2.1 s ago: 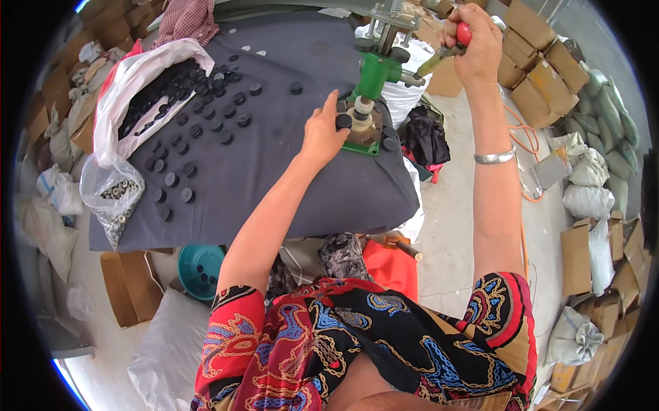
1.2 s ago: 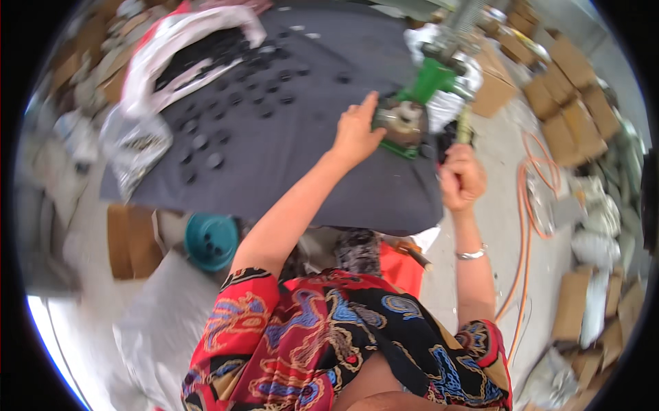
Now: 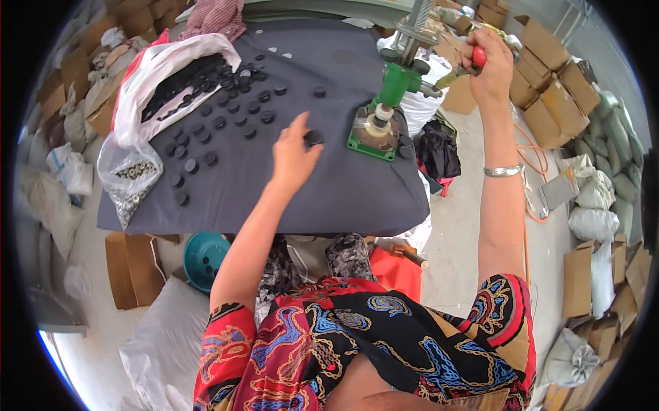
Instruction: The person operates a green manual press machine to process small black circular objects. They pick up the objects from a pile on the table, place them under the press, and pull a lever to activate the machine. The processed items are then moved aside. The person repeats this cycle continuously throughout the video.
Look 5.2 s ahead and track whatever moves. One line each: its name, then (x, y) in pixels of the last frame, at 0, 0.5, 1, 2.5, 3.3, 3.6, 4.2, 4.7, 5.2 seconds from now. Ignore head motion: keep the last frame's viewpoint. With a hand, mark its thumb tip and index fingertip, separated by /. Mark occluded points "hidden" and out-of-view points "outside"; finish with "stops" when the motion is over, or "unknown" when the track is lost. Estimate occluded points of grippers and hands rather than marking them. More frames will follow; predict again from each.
press lever with red knob: (458, 71) (459, 72) (428, 126) (456, 71) (434, 116) (433, 128) (456, 73) stops
black round cap: (313, 138) (375, 123) hidden hidden hidden hidden hidden hidden hidden
black round cap: (181, 197) (181, 197) (181, 197) (360, 125) (369, 122) hidden hidden hidden hidden
black round cap: (176, 180) (176, 180) (176, 180) (176, 180) (176, 180) (176, 180) (179, 178) (326, 130) (375, 122)
left hand: (318, 147)/(305, 113) (377, 130)/(366, 96) (373, 131)/(355, 96) (363, 136)/(352, 103) (377, 130)/(360, 97) (276, 150)/(265, 128) (185, 183)/(164, 171) (327, 141)/(316, 109) (373, 128)/(365, 98)
right hand: (477, 33)/(471, 41) (485, 36)/(473, 42) (412, 165)/(417, 168) (481, 33)/(471, 38) (426, 154)/(430, 157) (426, 154)/(431, 156) (479, 36)/(471, 39) (477, 33)/(467, 39) (483, 43)/(471, 48)

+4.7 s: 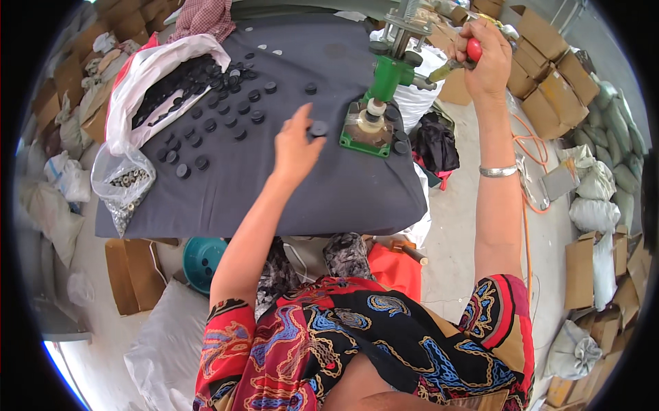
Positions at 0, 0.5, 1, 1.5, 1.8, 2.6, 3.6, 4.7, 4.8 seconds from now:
press lever with red knob: (450, 67) (454, 69) (428, 123) (434, 88) (451, 78) (453, 63) (449, 73) stops
black round cap: (318, 128) (370, 117) (351, 121) hidden hidden hidden hidden hidden hidden
black round cap: (239, 133) (239, 133) (239, 133) (243, 129) (245, 127) (353, 120) (370, 116) hidden hidden
left hand: (320, 138)/(308, 106) (369, 124)/(360, 93) (354, 130)/(342, 100) (246, 132)/(239, 118) (250, 132)/(245, 122) (355, 131)/(348, 101) (375, 124)/(361, 92) (279, 116)/(275, 97) (281, 111)/(276, 93)
right hand: (474, 24)/(464, 30) (482, 35)/(469, 40) (411, 160)/(417, 164) (452, 82)/(450, 90) (474, 45)/(467, 53) (480, 23)/(471, 30) (483, 42)/(468, 49) (477, 42)/(465, 52) (479, 37)/(467, 47)

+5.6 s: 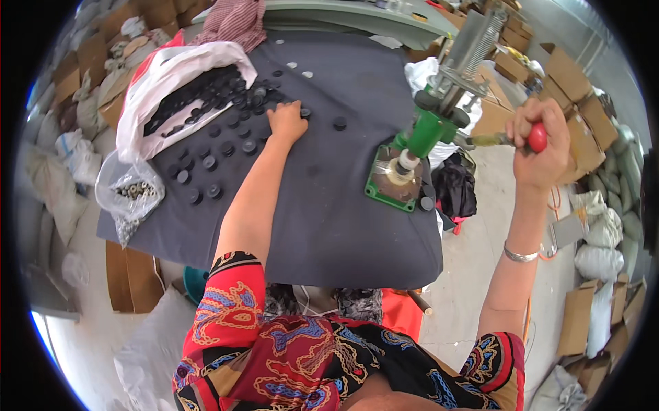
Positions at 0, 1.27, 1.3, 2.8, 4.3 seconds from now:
press lever with red knob: (499, 139) (504, 143) (505, 145) (510, 131) (471, 192)
black round cap: (305, 113) (401, 166) (401, 166) hidden hidden
black round cap: (340, 123) (340, 123) (340, 123) (360, 133) hidden
left hand: (301, 117)/(299, 109) (402, 175)/(399, 138) (402, 174)/(398, 138) (360, 140)/(352, 109) (331, 149)/(329, 127)
right hand: (551, 111)/(534, 121) (547, 106)/(532, 119) (547, 112)/(531, 123) (549, 82)/(531, 92) (452, 236)/(454, 238)

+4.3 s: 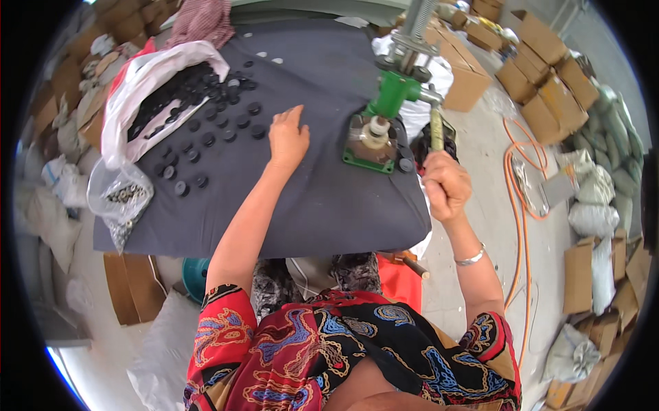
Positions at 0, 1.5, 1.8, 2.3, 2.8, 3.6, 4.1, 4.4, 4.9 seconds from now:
press lever with red knob: (437, 139) (459, 85) (458, 86) (460, 86) (455, 93) (450, 106) (455, 89) (460, 89) (460, 74)
black round cap: (257, 132) (285, 127) (301, 125) (367, 132) (370, 130) hidden hidden hidden hidden
black round cap: (201, 181) (201, 181) (201, 181) (201, 181) (201, 181) (199, 182) (203, 180) (204, 174) (356, 138)
left hand: (302, 127)/(297, 106) (287, 134)/(275, 111) (304, 132)/(292, 104) (365, 141)/(357, 106) (374, 138)/(360, 105) (201, 186)/(184, 173) (210, 181)/(191, 168) (212, 176)/(191, 161) (359, 148)/(350, 107)
right hand: (426, 183)/(429, 185) (498, 50)/(481, 58) (498, 46)/(484, 61) (501, 45)/(487, 60) (497, 67)/(477, 74) (481, 91)/(470, 101) (493, 55)/(481, 66) (497, 55)/(482, 64) (494, 28)/(481, 39)

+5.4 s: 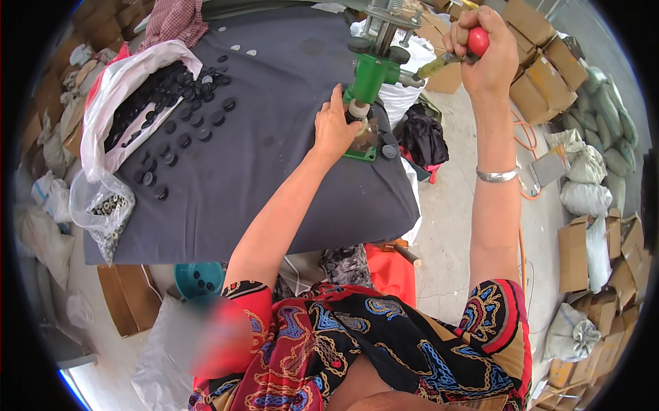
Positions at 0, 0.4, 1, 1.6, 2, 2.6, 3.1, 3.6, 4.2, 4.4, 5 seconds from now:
press lever with red knob: (446, 60) (415, 126) (436, 78) (440, 74) (442, 74) (444, 56) (446, 47) (412, 129) (439, 77) stops
black round cap: (351, 118) (337, 124) hidden hidden hidden hidden hidden hidden hidden hidden hidden
black round cap: (161, 192) (161, 192) (158, 195) (159, 193) (161, 192) (325, 132) (350, 119) hidden hidden hidden hidden
black round cap: (217, 119) (217, 119) (217, 119) (217, 119) (217, 119) (217, 119) (217, 119) (217, 119) (238, 126) (244, 128) (266, 136)
left hand: (358, 124)/(337, 86) (346, 132)/(323, 91) (170, 192)/(152, 183) (171, 192)/(164, 181) (171, 191)/(163, 180) (328, 140)/(319, 105) (353, 125)/(342, 88) (349, 130)/(333, 90) (222, 116)/(217, 111) (224, 115)/(223, 114) (267, 144)/(255, 120)
right hand: (488, 12)/(469, 23) (406, 176)/(407, 176) (475, 46)/(463, 58) (485, 41)/(470, 51) (483, 41)/(468, 50) (482, 8)/(465, 17) outside/(468, 6) (403, 176)/(404, 176) (485, 54)/(469, 66) (488, 51)/(471, 64) (487, 51)/(466, 60)

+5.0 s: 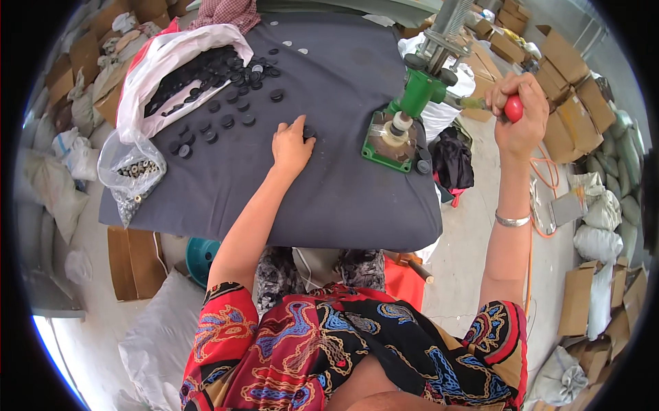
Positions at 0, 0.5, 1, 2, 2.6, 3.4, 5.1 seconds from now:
press lever with red knob: (482, 104) (488, 84) (489, 89) (479, 108) (487, 87) (477, 105) (485, 97)
black round cap: (309, 133) (388, 132) (396, 128) hidden hidden hidden hidden
black round cap: (248, 119) (248, 119) (248, 119) hidden (335, 125) (392, 126) hidden
left hand: (308, 141)/(300, 115) (385, 141)/(382, 101) (397, 136)/(383, 97) (254, 123)/(253, 117) (336, 134)/(331, 100) (396, 136)/(382, 103) (281, 103)/(277, 93)
right hand: (527, 87)/(507, 92) (526, 46)/(511, 55) (529, 55)/(510, 62) (516, 95)/(501, 105) (523, 50)/(507, 59) (522, 96)/(500, 100) (531, 81)/(511, 86)

